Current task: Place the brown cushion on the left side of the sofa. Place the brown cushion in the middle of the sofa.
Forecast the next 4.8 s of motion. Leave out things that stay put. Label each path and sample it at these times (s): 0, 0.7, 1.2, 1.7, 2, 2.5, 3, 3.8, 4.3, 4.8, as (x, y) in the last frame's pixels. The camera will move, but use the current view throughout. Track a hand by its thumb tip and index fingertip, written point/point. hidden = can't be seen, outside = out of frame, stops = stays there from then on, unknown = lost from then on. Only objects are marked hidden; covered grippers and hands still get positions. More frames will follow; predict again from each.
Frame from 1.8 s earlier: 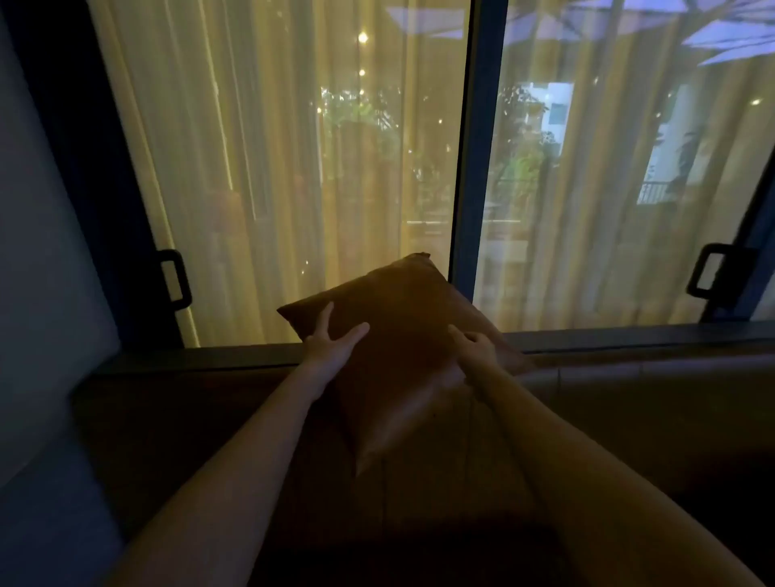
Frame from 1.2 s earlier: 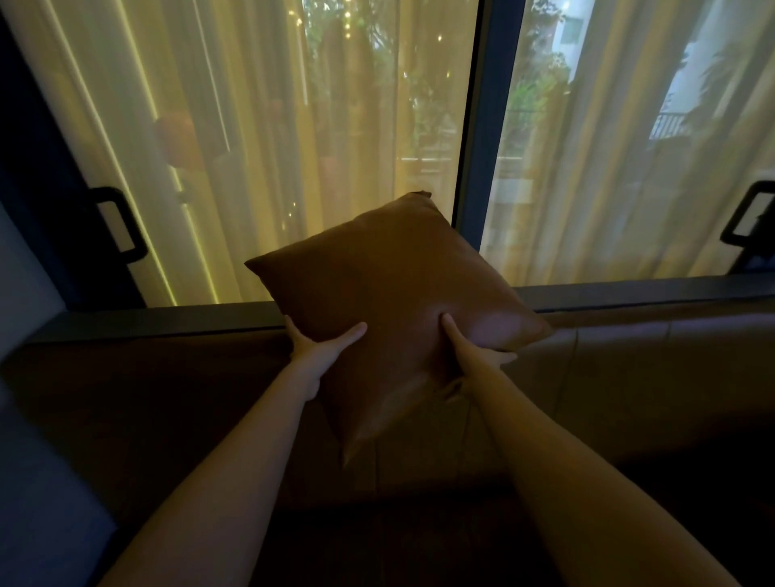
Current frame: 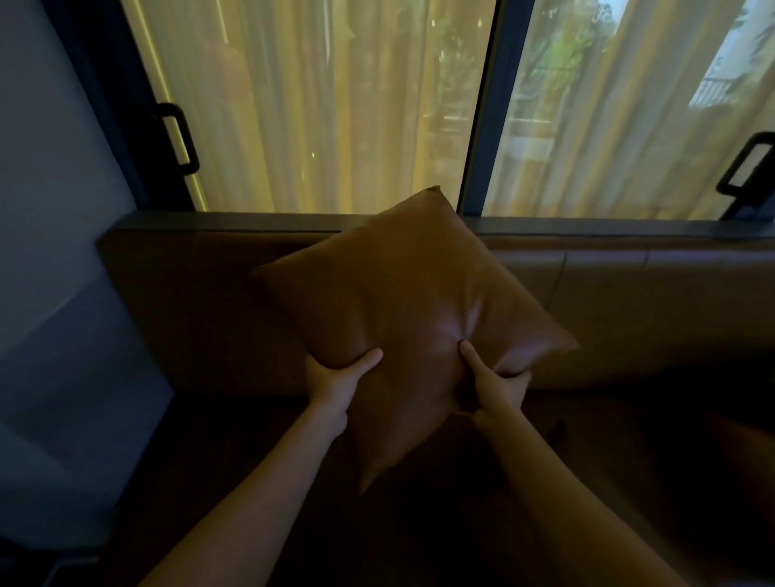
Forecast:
tan brown leather cushion: (409, 321) (354, 460) (351, 484) (345, 477) stops
dark brown leather cushion: (745, 478) (745, 478) (745, 478) (745, 478) (745, 478) (745, 478) (745, 478) (665, 550) (634, 496) (559, 467)
left hand: (382, 348)/(320, 338) (328, 493)/(277, 473) (324, 507)/(285, 492) (316, 497)/(273, 488) (315, 488)/(286, 472) (446, 497)/(419, 482) (577, 564)/(505, 554) (570, 560)/(503, 567) (582, 500)/(514, 496) (534, 472)/(474, 470)
right hand: (458, 340)/(516, 358) (394, 487)/(445, 496) (379, 507)/(423, 511) (373, 502)/(400, 513) (392, 507)/(400, 515) (525, 517)/(525, 514) (674, 568)/(684, 576) (655, 550)/(659, 521) (671, 509)/(683, 486) (607, 476)/(621, 458)

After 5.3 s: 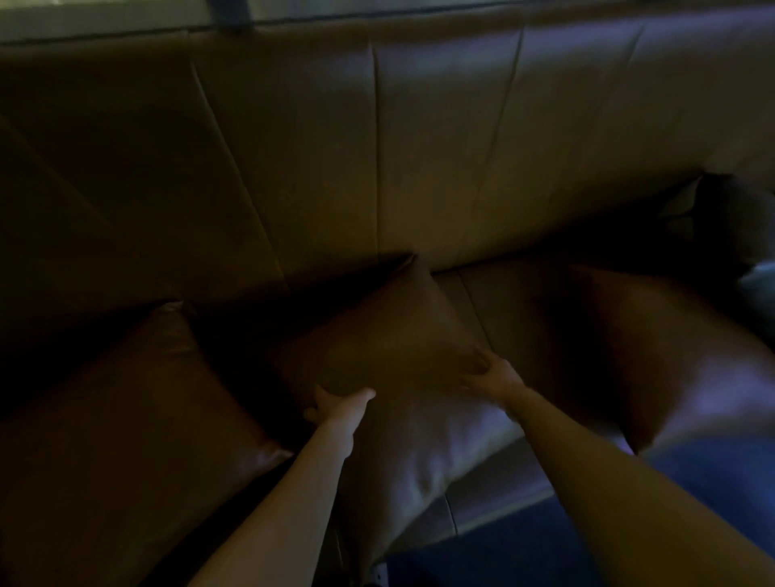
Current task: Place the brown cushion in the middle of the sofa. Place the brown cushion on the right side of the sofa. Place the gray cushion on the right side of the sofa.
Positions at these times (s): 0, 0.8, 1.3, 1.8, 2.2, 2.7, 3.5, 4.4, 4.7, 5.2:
tan brown leather cushion: (678, 357) (678, 357) (678, 357) (672, 363) (669, 361) (590, 326) (584, 318) (563, 327) stops
left hand: (374, 390)/(319, 385) (696, 420)/(623, 394) (710, 367)/(635, 345) (680, 339)/(601, 334) (684, 333)/(601, 327) (605, 307)/(528, 304) (592, 300)/(542, 277) outside/(755, 296) outside/(722, 295) (772, 277)/(731, 314)
right hand: (456, 379)/(472, 351) (748, 433)/(745, 416) outside (772, 350)/(771, 364) (753, 358)/outside (665, 326)/(689, 323) (673, 311)/(691, 317) outside outside outside

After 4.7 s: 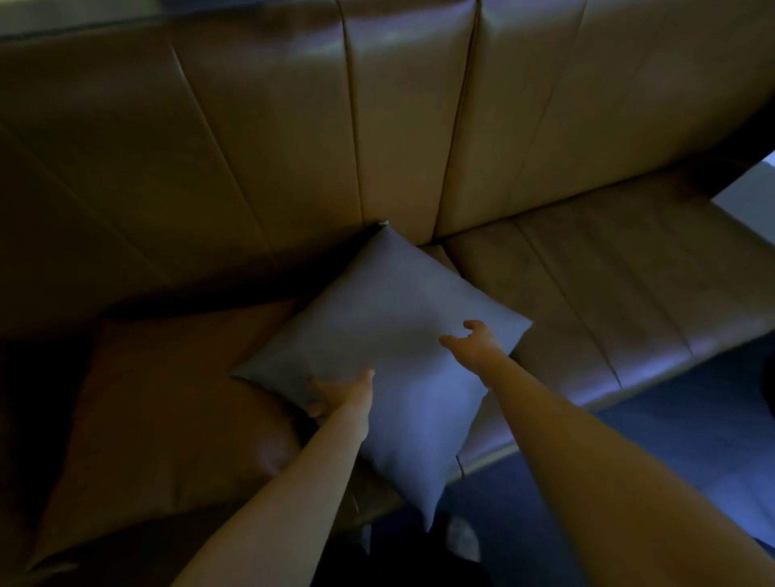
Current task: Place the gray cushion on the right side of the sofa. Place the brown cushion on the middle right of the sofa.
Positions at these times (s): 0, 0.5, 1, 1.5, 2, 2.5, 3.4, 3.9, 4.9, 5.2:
gray leather cushion: (390, 353) (390, 353) (403, 354) (463, 335) (466, 338) (470, 335) (436, 234) stops
left hand: (370, 365)/(317, 381) (370, 357)/(311, 409) (377, 360)/(316, 405) (437, 336)/(379, 365) (417, 340)/(370, 366) (428, 334)/(377, 347) (400, 250)/(342, 236) (396, 278)/(351, 280) (127, 395)/(102, 393) (111, 401)/(72, 410)
right hand: (442, 340)/(466, 326) (454, 304)/(472, 295) (441, 304)/(457, 279) (496, 287)/(510, 271) (495, 270)/(512, 259) (501, 272)/(508, 265) (502, 230)/(510, 211) (494, 230)/(506, 216) (240, 364)/(272, 355) (231, 388)/(273, 372)

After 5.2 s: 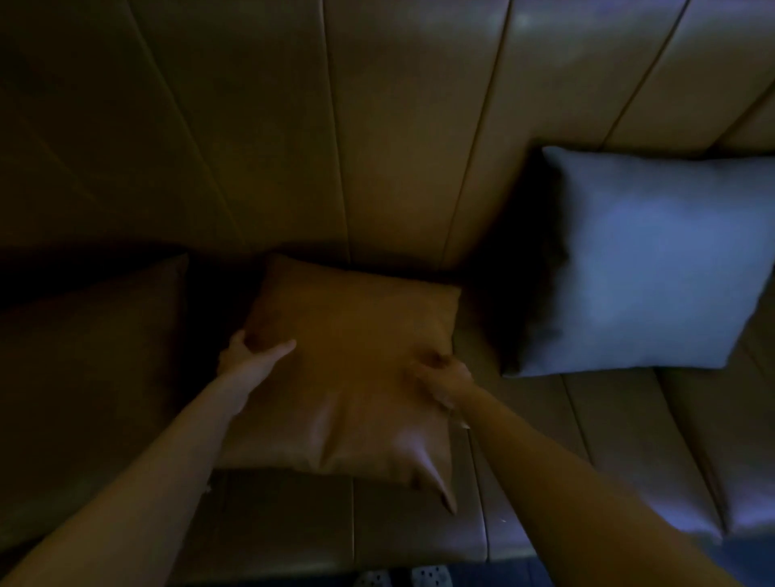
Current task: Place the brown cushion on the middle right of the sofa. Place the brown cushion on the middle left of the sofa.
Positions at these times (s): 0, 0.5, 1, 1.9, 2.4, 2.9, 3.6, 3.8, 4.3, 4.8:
dark brown leather cushion: (79, 387) (79, 387) (79, 387) (79, 387) (79, 387) (79, 387) (79, 387) (79, 387) (79, 387) (27, 403)
tan brown leather cushion: (345, 369) (346, 376) (389, 299) (395, 264) stops
left hand: (297, 334)/(245, 331) (298, 362)/(262, 353) (346, 328)/(284, 300) (357, 303)/(303, 281) (358, 282)/(285, 259) (275, 294)/(269, 312) outside outside outside outside
right hand: (409, 359)/(438, 357) (395, 366)/(440, 356) (449, 329)/(483, 295) (455, 300)/(492, 260) (473, 280)/(500, 272) (462, 318)/(462, 322) (165, 363)/(203, 345) (113, 363)/(163, 345) (50, 366)/(159, 336) (71, 371)/(184, 332)

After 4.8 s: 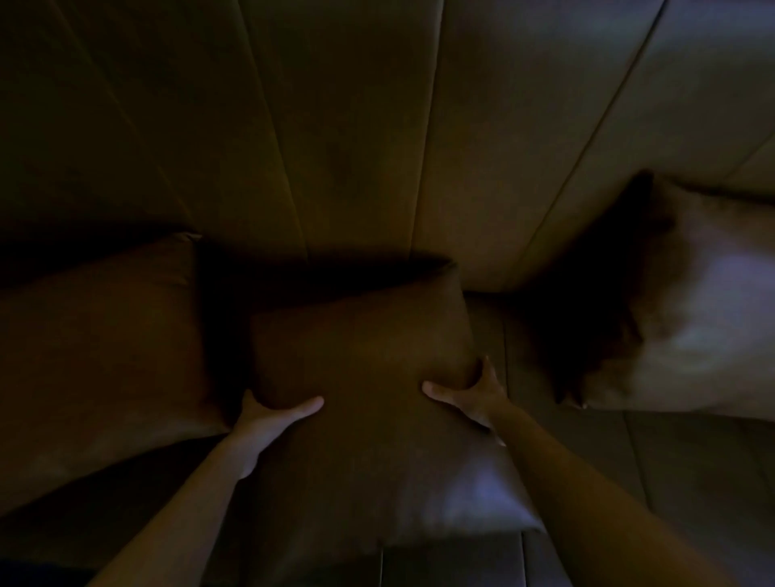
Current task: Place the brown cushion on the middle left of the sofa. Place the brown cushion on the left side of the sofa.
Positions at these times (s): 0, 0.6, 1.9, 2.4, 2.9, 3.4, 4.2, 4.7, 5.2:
tan brown leather cushion: (91, 363) (91, 363) (91, 363) (91, 363) (91, 363) (91, 363) (112, 353) (216, 267) (198, 267)
dark brown leather cushion: (375, 411) (423, 353) (459, 298) stops
left hand: (324, 403)/(259, 381) (382, 360)/(305, 300) (396, 290)/(334, 258) (360, 264)/(336, 250) (7, 292)/(3, 272) outside (19, 344)/outside (137, 277)/(90, 252) (129, 283)/(83, 259)
right hand: (423, 386)/(483, 352) (492, 381)/(563, 322) (531, 324)/(556, 302) (407, 301)/(427, 265) (143, 297)/(187, 264) (76, 345)/(144, 325) (139, 360)/(226, 324) (238, 325)/(313, 286) (233, 325)/(296, 285)

